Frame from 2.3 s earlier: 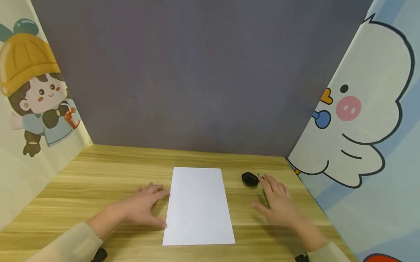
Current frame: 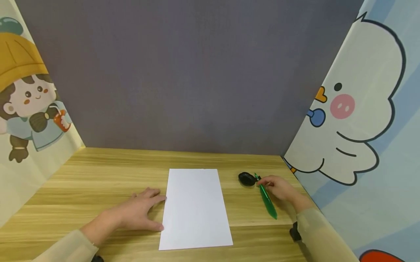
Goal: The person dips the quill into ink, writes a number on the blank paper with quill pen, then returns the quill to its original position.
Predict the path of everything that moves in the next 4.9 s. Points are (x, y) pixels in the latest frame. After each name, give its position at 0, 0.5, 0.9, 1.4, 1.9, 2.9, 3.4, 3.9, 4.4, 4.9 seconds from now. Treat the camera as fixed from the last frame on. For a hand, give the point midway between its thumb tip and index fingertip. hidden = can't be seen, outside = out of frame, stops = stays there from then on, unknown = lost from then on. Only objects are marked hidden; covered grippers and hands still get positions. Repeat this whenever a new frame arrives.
green feather quill pen: (265, 196) (265, 195) (268, 195) (268, 190) (277, 174) (280, 168) (278, 168) (273, 167) (272, 168) (269, 167)
right hand: (265, 188) (264, 187) (267, 188) (271, 185) (272, 179) (270, 175) (267, 174) (263, 175) (262, 177) (258, 174)

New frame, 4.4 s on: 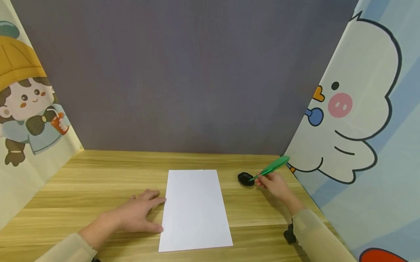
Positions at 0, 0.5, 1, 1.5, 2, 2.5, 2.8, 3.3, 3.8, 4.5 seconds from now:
green feather quill pen: (270, 168) (268, 167) (256, 165) (242, 165) (233, 164) (226, 163) (222, 163) (220, 162) stops
right hand: (261, 177) (257, 174) (245, 173) (232, 175) (223, 173) (216, 172) (213, 171) stops

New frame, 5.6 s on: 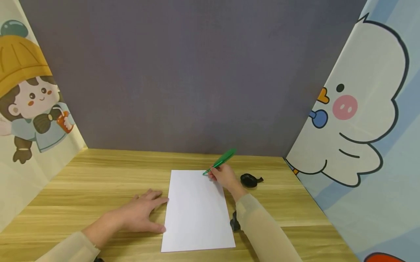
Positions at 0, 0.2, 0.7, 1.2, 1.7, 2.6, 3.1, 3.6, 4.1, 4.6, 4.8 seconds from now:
green feather quill pen: (220, 162) (220, 162) (220, 162) (220, 162) (220, 162) (219, 162) (217, 163) (215, 163) (213, 164) stops
right hand: (212, 171) (212, 171) (212, 171) (211, 171) (211, 171) (210, 172) (209, 172) (207, 173) (205, 174) stops

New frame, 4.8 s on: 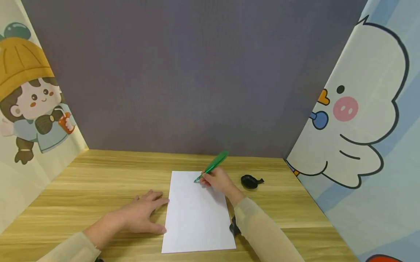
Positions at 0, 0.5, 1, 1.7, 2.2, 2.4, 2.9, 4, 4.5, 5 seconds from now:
green feather quill pen: (212, 166) (211, 166) (208, 168) (206, 170) (205, 171) (205, 172) (202, 175) (200, 180) (200, 181) (200, 184)
right hand: (203, 177) (203, 178) (200, 180) (197, 182) (196, 183) (196, 185) (194, 188) (192, 195) (192, 197) (193, 200)

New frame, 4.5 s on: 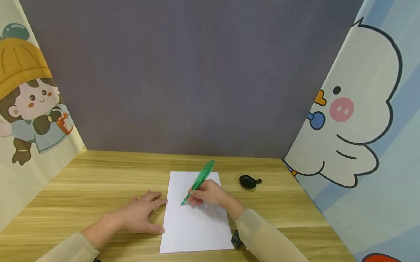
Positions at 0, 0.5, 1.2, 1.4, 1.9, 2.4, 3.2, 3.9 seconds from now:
green feather quill pen: (198, 181) (198, 184) (199, 185) (199, 187) (200, 189) (201, 192) (205, 195) (209, 197)
right hand: (191, 197) (191, 200) (192, 201) (192, 203) (194, 206) (194, 210) (199, 213) (203, 215)

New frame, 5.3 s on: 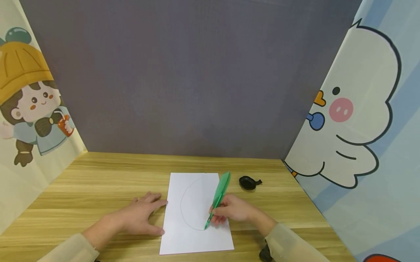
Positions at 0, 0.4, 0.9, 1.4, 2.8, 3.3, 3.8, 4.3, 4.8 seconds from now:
green feather quill pen: (217, 199) (220, 199) (223, 197) (226, 194) (229, 189) (230, 186) (231, 183) (231, 181) (231, 179)
right hand: (212, 217) (215, 215) (218, 214) (222, 211) (225, 204) (226, 201) (225, 197) (225, 195) (224, 193)

